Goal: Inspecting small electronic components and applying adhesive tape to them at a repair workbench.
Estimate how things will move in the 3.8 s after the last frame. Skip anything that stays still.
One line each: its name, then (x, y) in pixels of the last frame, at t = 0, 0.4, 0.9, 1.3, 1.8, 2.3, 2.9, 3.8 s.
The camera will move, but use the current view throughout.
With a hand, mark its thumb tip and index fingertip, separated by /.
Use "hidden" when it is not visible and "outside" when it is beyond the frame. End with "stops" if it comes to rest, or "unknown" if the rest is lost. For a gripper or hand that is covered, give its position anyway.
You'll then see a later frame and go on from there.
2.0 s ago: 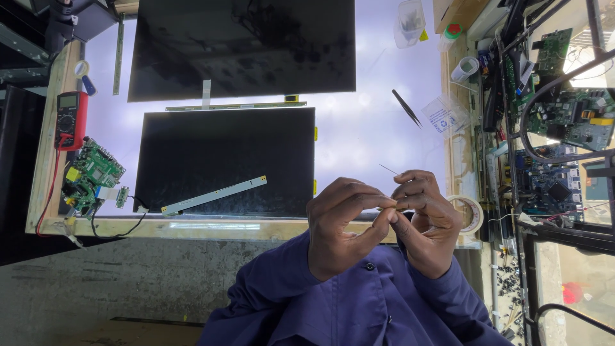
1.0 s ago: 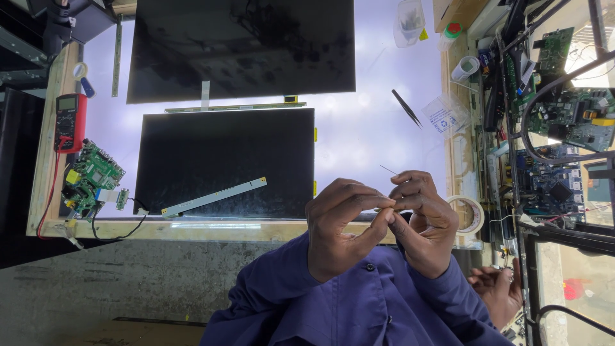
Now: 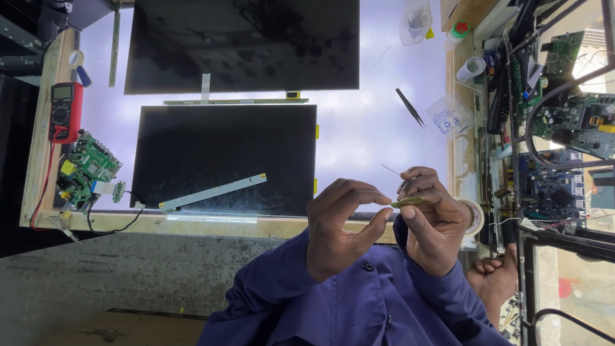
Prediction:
yellow-green flexible chip film: (408, 202) (406, 201) (407, 201) (417, 204) (417, 215) (415, 211) (410, 209) (384, 189)
left hand: (389, 208)/(392, 202) (390, 206)/(393, 202) (390, 206)/(394, 202) (388, 206)/(394, 200) (399, 228)/(397, 225) (393, 215)/(393, 220) (392, 212)/(390, 218) (361, 195)/(367, 195)
right hand: (401, 206)/(400, 204) (398, 206)/(399, 204) (398, 206)/(398, 203) (402, 198)/(416, 198) (420, 222)/(419, 220) (449, 204)/(455, 208) (425, 215)/(419, 210) (393, 187)/(396, 192)

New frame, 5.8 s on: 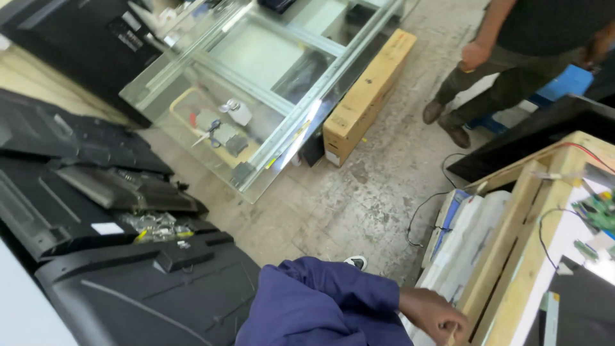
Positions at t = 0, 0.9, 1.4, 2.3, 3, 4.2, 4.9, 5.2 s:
white dispenser bottle with metal flip cap: (237, 112) (264, 104) (314, 110) outside outside outside stops
left hand: (445, 341)/(457, 337) (269, 109)/(250, 102) (318, 122)/(303, 107) outside outside outside outside outside

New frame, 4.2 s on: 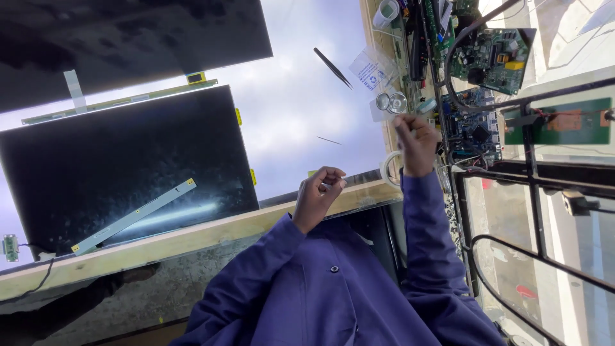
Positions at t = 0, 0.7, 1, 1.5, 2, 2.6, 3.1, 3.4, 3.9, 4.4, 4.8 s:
yellow-green flexible chip film: (312, 174) (312, 174) (312, 174) (312, 174) (312, 174) (315, 176) (306, 167) (307, 167) (303, 165) stops
small white tissue wad: (328, 185) (338, 207) (330, 207) (315, 216) (329, 200) (337, 177) (340, 181) (318, 177) (311, 169) (307, 168) (306, 167)
left hand: (341, 180)/(343, 176) (336, 209)/(336, 202) (328, 210)/(326, 205) (314, 217)/(311, 212) (306, 195)/(309, 191) (309, 177)/(314, 176) (299, 172)/(306, 167) (299, 175)/(303, 170) (294, 173)/(300, 167) stops
right hand: (396, 119)/(392, 124) (338, 204)/(340, 206) (417, 154)/(401, 142) (330, 205)/(332, 188) (328, 201)/(331, 196) (337, 179)/(337, 178) (340, 180)/(340, 181) (317, 178)/(319, 177) (312, 167)/(313, 168) (308, 166)/(309, 168) (304, 166)/(307, 168)

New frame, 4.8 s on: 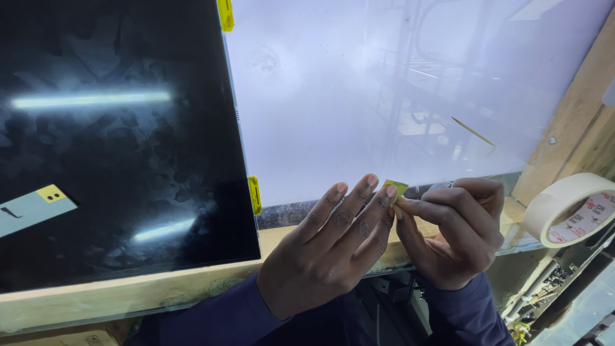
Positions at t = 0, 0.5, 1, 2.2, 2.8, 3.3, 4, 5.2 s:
small white tissue wad: (399, 201) (410, 201) (412, 200) (417, 195) (425, 195) (422, 195) (391, 213) (404, 221)
left hand: (383, 234)/(394, 205) (385, 230)/(391, 209) (388, 219)/(400, 208) (392, 228)/(409, 204) (393, 231)/(412, 205) (391, 230)/(411, 203) (380, 239)/(389, 216) (378, 235)/(383, 220)
right hand: (396, 198)/(403, 206) (408, 199)/(414, 208) (410, 199)/(414, 204) (412, 191)/(419, 204) (424, 190)/(426, 206) (417, 191)/(423, 204) (389, 215)/(395, 221) (406, 217)/(411, 230)

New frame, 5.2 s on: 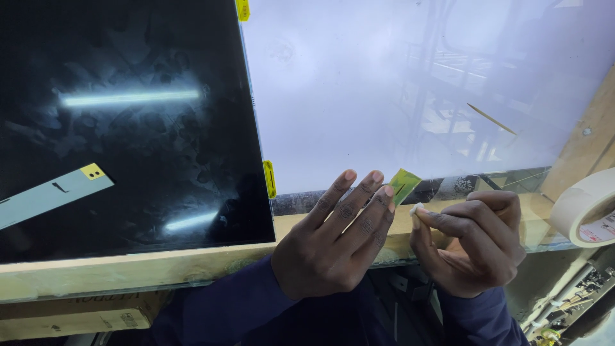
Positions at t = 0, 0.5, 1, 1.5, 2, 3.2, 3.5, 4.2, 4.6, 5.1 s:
yellow-green flexible chip film: (402, 186) (401, 186) (403, 187) (398, 181) (395, 176) (396, 178) (393, 178) (396, 180) stops
small white tissue wad: (417, 209) (403, 203) (413, 204) (418, 209) (418, 210) (409, 205) (405, 199) (412, 199) (404, 195) (409, 199)
left hand: (388, 220)/(394, 206) (389, 218)/(394, 203) (390, 219)/(396, 206) (384, 215)/(393, 200) (381, 205)/(390, 195) (385, 205)/(391, 194) (381, 211)/(389, 197) (385, 213)/(391, 200) stops
right hand: (419, 205)/(424, 218) (403, 203)/(407, 213) (412, 208)/(412, 213) (419, 206)/(423, 215) (419, 207)/(425, 218) (410, 199)/(418, 212) (404, 195)/(410, 208) (415, 195)/(416, 209) (400, 194)/(404, 204) (413, 197)/(414, 209)

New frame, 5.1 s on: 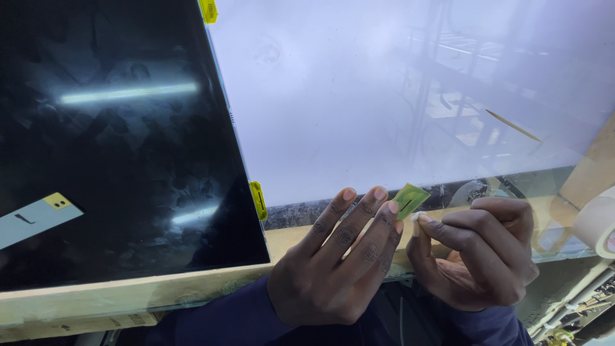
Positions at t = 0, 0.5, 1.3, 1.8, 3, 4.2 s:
small white tissue wad: (418, 216) (406, 226) (401, 229) (420, 236) (419, 219) (424, 210)
left hand: (394, 240)/(402, 223) (386, 246)/(398, 217) (389, 237)/(396, 212) (388, 242)/(399, 221) (400, 247)/(411, 220) (402, 249)/(417, 220)
right hand: (422, 215)/(424, 228) (405, 230)/(416, 235) (402, 231)/(404, 237) (424, 229)/(430, 246) (420, 218)/(426, 232) (419, 209)/(426, 221)

